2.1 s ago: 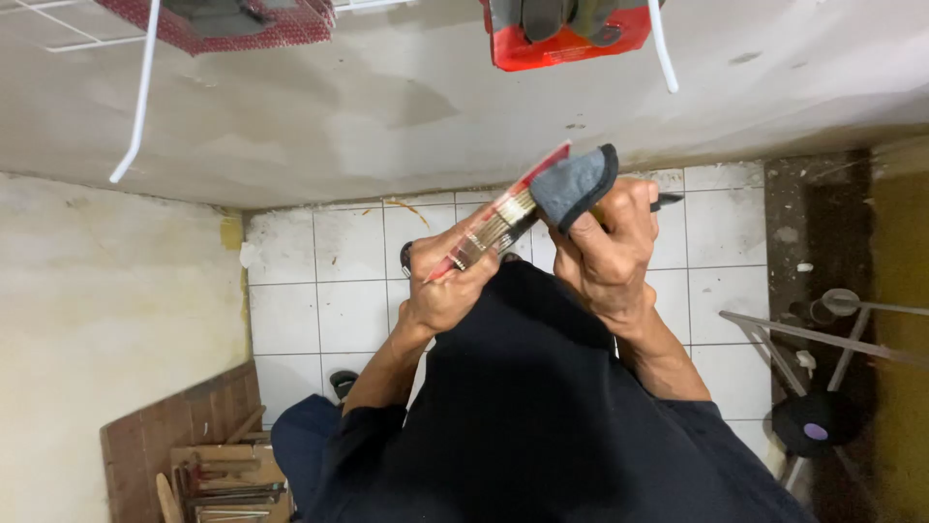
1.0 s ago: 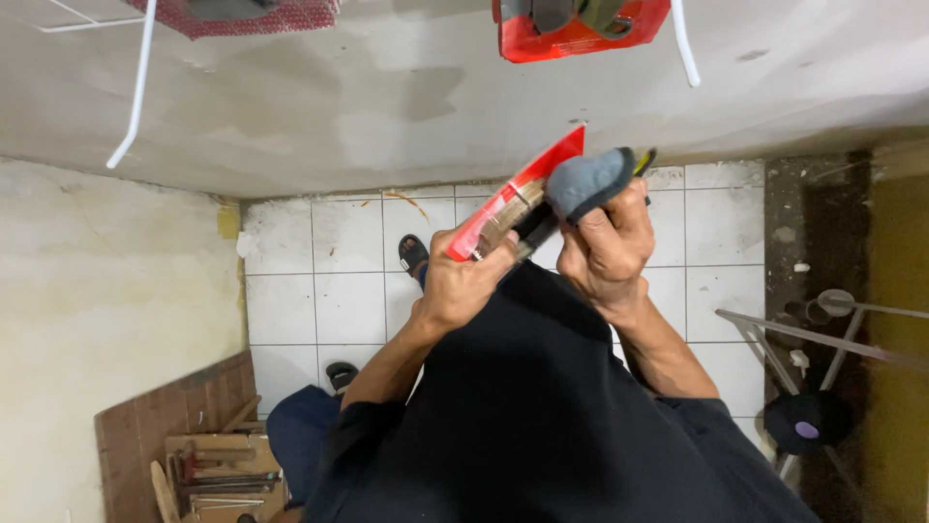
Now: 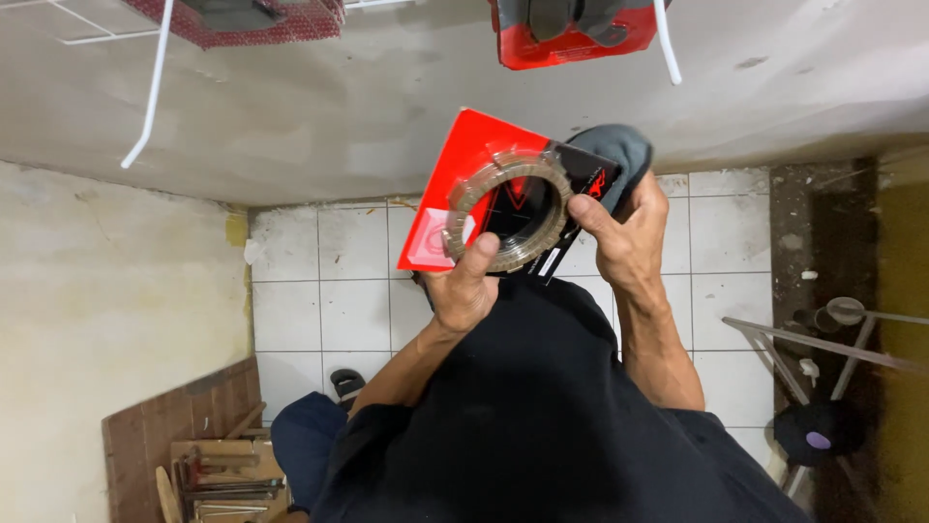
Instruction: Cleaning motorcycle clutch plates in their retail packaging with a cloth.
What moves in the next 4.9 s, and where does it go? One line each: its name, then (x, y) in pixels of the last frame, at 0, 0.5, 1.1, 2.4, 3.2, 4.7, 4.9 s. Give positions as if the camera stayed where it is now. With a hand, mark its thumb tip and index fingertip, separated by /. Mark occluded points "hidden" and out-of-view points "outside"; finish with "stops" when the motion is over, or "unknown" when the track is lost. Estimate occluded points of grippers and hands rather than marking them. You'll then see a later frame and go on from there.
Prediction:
clutch plates in red and black retail pack: (508, 205) (534, 235) (528, 220) (509, 223) (534, 216) (533, 199) (538, 197)
grey and yellow cloth: (617, 160) (633, 165) (641, 183) (602, 173) (597, 177) (604, 184) (615, 172)
left hand: (500, 236)/(458, 182) (485, 270)/(499, 244) (536, 252)/(539, 193) (518, 259)/(501, 278) (522, 255)/(517, 264) (520, 247)/(513, 252) (523, 237)/(520, 242)
right hand: (570, 194)/(598, 153) (582, 211)/(620, 164) (558, 223)/(561, 213) (532, 244)/(546, 218) (557, 203)/(572, 201) (569, 185)/(578, 191) (575, 175)/(589, 179)

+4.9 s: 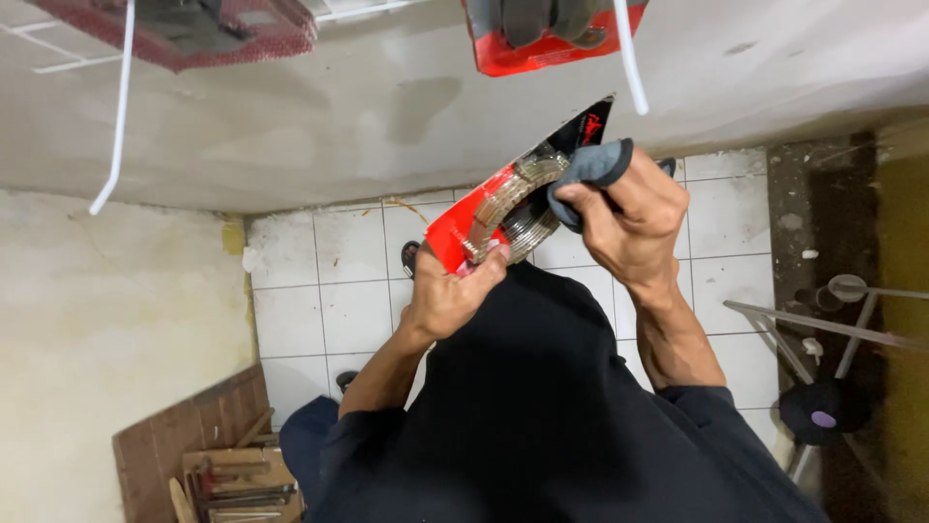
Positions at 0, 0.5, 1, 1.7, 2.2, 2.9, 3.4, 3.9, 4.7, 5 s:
clutch plates in red and black retail pack: (520, 200) (521, 195) (513, 186) (507, 173) (506, 183) (497, 174) (499, 175) (502, 170) (475, 166) (450, 169)
grey and yellow cloth: (595, 171) (588, 166) (592, 174) (517, 198) (519, 200) (505, 199) (532, 166) (517, 182) (547, 259) (511, 270)
left hand: (507, 241)/(504, 247) (513, 243)/(500, 264) (515, 240)/(507, 235) (508, 233)/(500, 237) (513, 245)/(504, 250) (498, 241)/(491, 242) (504, 235)/(495, 239) (508, 228)/(498, 242) (465, 217)/(417, 177) (450, 222)/(401, 192)
right hand: (555, 176)/(570, 180) (554, 172)/(575, 178) (523, 240)/(502, 245) (529, 201)/(524, 206) (531, 203)/(518, 206) (517, 200)/(505, 205) (551, 191)/(520, 167) (523, 185)/(507, 186) (568, 184)/(551, 166) (515, 199)/(512, 200)

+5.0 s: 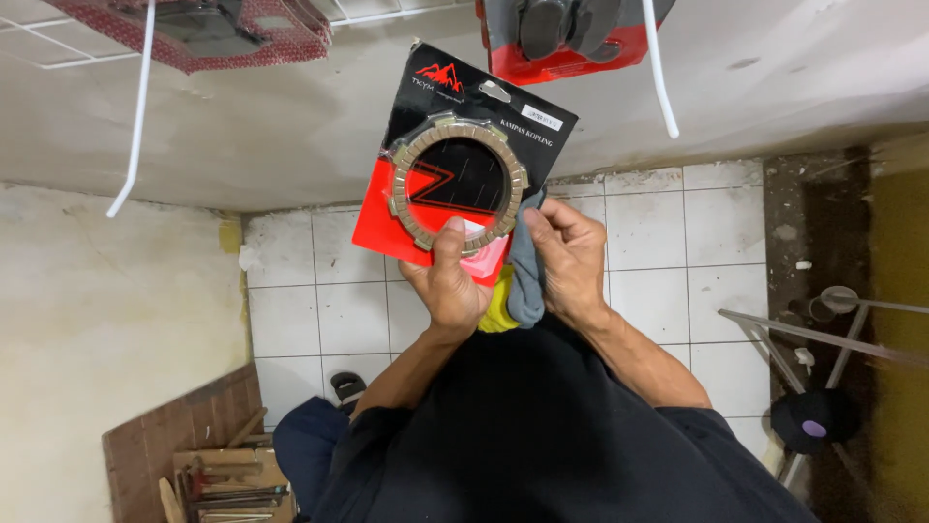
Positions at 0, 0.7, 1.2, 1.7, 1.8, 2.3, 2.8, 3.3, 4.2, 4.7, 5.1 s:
clutch plates in red and black retail pack: (459, 177) (516, 245) (503, 225) (508, 221) (488, 205) (475, 192) (465, 191) (462, 189) (466, 190) (460, 188) (468, 190)
grey and yellow cloth: (518, 279) (594, 191) (594, 205) (595, 213) (586, 217) (569, 189) (556, 208) (575, 208) (544, 233) (554, 215) (562, 223)
left hand: (459, 230)/(409, 199) (490, 277)/(485, 281) (480, 253)/(477, 258) (479, 256)/(477, 257) (469, 244)/(467, 241) (457, 239)/(429, 202) (453, 242)/(419, 203) (451, 237)/(411, 204) (453, 227)/(427, 205) (448, 224)/(420, 201) (453, 225)/(433, 206)
right hand: (524, 209)/(520, 209) (556, 199)/(577, 183) (568, 195)/(596, 172) (577, 186)/(587, 180) (563, 204)/(574, 196) (571, 210)/(573, 211) (545, 234)/(537, 219) (530, 243)/(523, 230) (524, 273)/(505, 260) (530, 259)/(515, 245) (535, 266)/(512, 253)

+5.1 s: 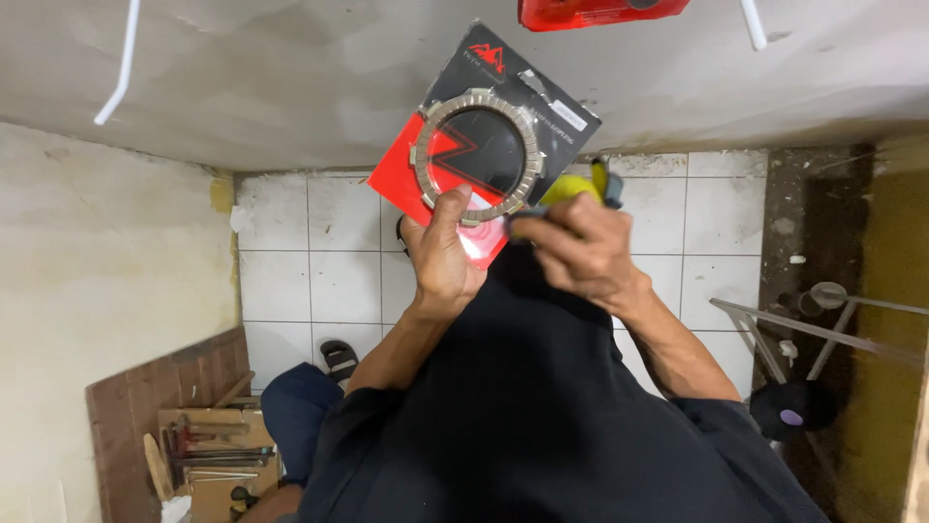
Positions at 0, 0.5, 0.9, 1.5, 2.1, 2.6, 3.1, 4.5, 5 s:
clutch plates in red and black retail pack: (479, 148) (483, 148) (487, 159) (513, 180) (520, 192) (529, 215) (536, 217) (538, 180) (521, 185)
grey and yellow cloth: (578, 189) (575, 179) (565, 156) (617, 157) (615, 180) (600, 165) (619, 169) (632, 145) (618, 168)
left hand: (460, 185)/(440, 163) (469, 196)/(438, 158) (475, 206)/(446, 167) (482, 219)/(480, 213) (490, 222)/(487, 225) (495, 238)/(485, 243) (500, 243)/(495, 247) (480, 216)/(492, 155) (508, 202)/(499, 156)
right hand: (545, 233)/(521, 217) (575, 188)/(560, 172) (573, 158)/(556, 138) (590, 149)/(613, 124) (596, 174)/(609, 158) (587, 180)/(589, 154) (604, 186)/(614, 169) (609, 128)/(621, 165) (591, 162)/(604, 191)

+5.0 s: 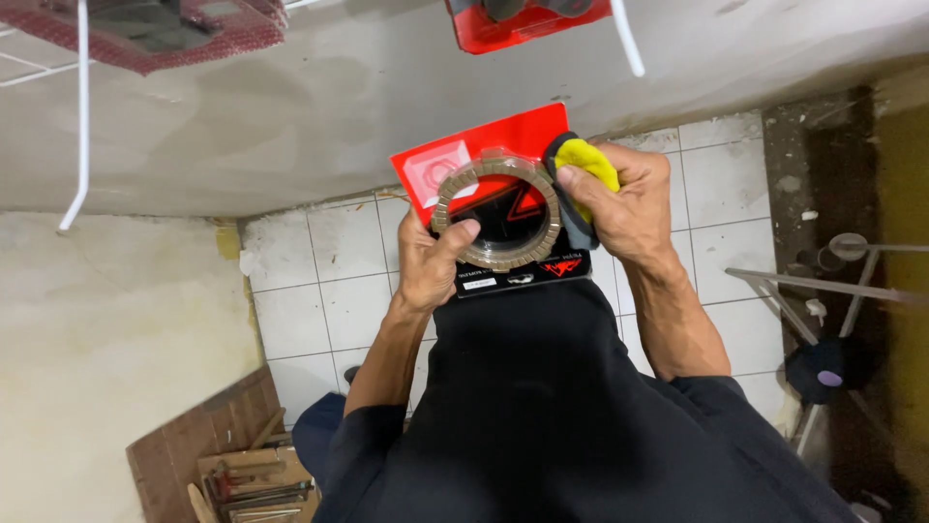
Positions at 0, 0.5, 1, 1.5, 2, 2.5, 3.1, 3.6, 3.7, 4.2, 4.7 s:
clutch plates in red and black retail pack: (493, 203) (494, 200) (495, 201) (482, 185) (481, 185) (494, 204) (510, 220) (506, 232) (508, 232) (489, 216) (495, 209)
grey and yellow cloth: (582, 174) (592, 193) (587, 173) (574, 217) (582, 203) (586, 170) (599, 172) (633, 156) (640, 134) (632, 183) (572, 190)
left hand: (483, 222)/(468, 179) (474, 215)/(463, 178) (474, 217)/(462, 185) (465, 199)/(456, 169) (463, 201)/(456, 171) (477, 217)/(464, 189) (489, 235)/(489, 207) (477, 241)/(481, 210) (477, 241)/(480, 210) (468, 226)/(463, 197) (476, 222)/(471, 196)
right hand: (555, 173)/(573, 198) (563, 199)/(574, 200) (559, 181)/(574, 195) (548, 238)/(550, 212) (559, 213)/(567, 204) (555, 178)/(569, 166) (540, 173)/(571, 163) (652, 114)/(630, 115) (660, 127)/(636, 115) (639, 147)/(617, 127) (559, 186)/(557, 200)

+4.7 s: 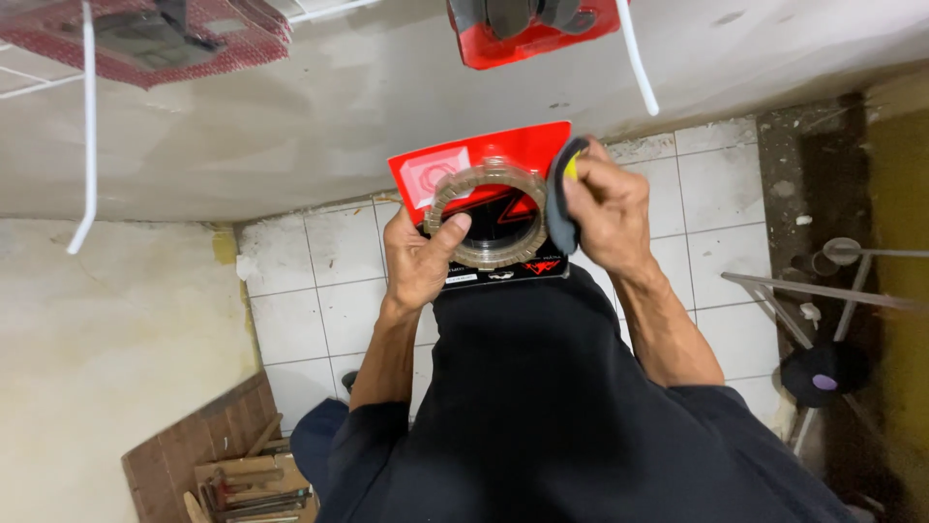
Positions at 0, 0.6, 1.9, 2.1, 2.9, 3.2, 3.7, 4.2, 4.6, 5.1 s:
clutch plates in red and black retail pack: (488, 209) (499, 221) (497, 214) (498, 225) (502, 211) (516, 229) (495, 219) (486, 207) (457, 190) (491, 215)
grey and yellow cloth: (565, 189) (575, 179) (575, 170) (577, 165) (579, 169) (599, 154) (581, 162) (567, 171) (598, 166) (568, 143)
left hand: (469, 223)/(464, 196) (479, 233)/(480, 208) (475, 227)/(472, 200) (477, 233)/(478, 207) (486, 215)/(490, 195) (495, 234)/(499, 212) (473, 223)/(477, 206) (473, 210)/(468, 187) (445, 201)/(435, 184) (479, 231)/(475, 230)
right hand: (552, 185)/(549, 199) (555, 170)/(566, 174) (560, 154)/(566, 175) (554, 167)/(569, 174) (554, 172)/(568, 184) (590, 142)/(592, 164) (571, 172)/(571, 166) (546, 169)/(555, 204) (597, 140)/(606, 128) (508, 187)/(500, 176)

